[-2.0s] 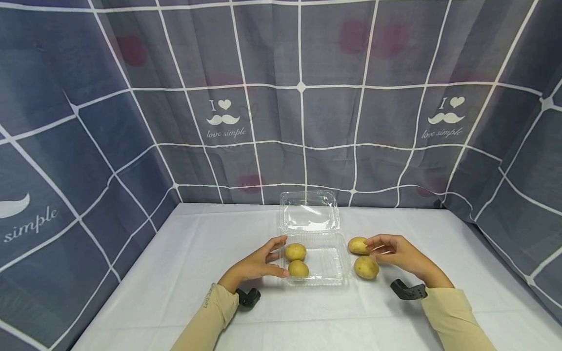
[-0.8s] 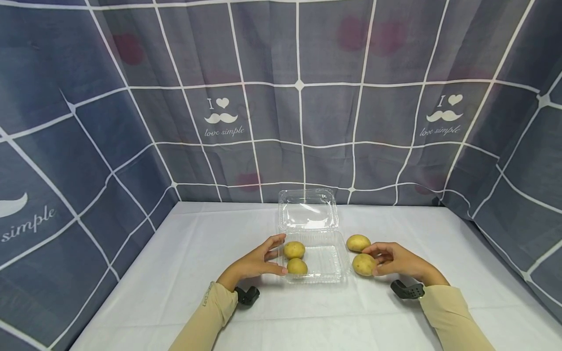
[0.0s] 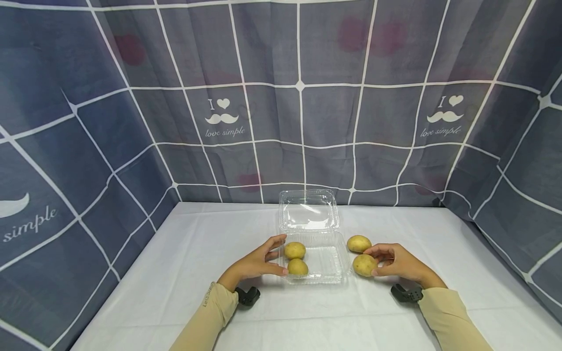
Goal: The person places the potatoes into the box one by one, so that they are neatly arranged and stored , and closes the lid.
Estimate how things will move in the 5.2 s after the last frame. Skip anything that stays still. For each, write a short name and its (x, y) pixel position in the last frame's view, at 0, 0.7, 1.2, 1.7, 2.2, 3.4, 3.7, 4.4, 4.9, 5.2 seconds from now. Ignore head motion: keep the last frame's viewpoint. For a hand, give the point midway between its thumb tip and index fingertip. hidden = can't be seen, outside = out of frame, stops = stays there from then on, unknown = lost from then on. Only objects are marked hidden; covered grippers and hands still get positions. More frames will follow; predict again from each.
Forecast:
round yellow potato: (365, 265) (364, 256) (357, 251) (350, 253) (342, 254) (324, 255) (323, 257) (321, 264) stops
right hand: (370, 266) (369, 258) (363, 254) (355, 255) (346, 256) (327, 257) (324, 259) (322, 266) stops

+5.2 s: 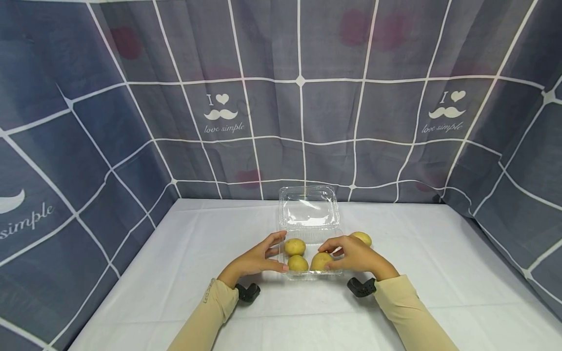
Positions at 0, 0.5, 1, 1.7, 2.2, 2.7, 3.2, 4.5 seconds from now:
right hand: (321, 264) (321, 262) (324, 257) (333, 244) (343, 235) (354, 230) (361, 230) (361, 241)

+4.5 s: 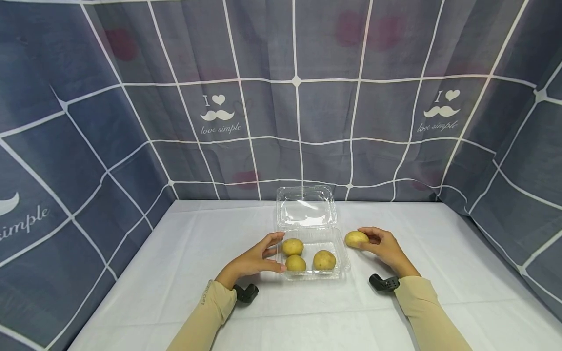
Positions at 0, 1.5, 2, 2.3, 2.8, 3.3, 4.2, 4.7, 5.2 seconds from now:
oval yellow potato: (357, 240) (348, 232) (341, 235) (337, 236) (329, 239) (325, 241) (319, 242) stops
right hand: (359, 240) (350, 233) (342, 236) (338, 237) (331, 240) (325, 242) (318, 244) stops

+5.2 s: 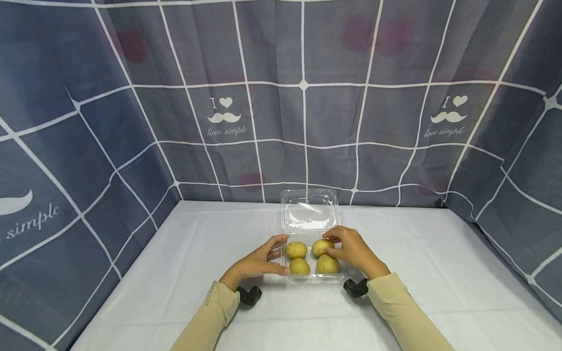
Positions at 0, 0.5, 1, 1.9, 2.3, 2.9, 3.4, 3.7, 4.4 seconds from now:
clear plastic box with hinged lid: (313, 234) (313, 234) (313, 234) (313, 234) (312, 235) (313, 235) (313, 237) (314, 241) (316, 252)
right hand: (323, 247) (328, 247) (335, 238) (343, 224) (339, 224) (341, 224) (345, 229) (346, 233) (352, 248)

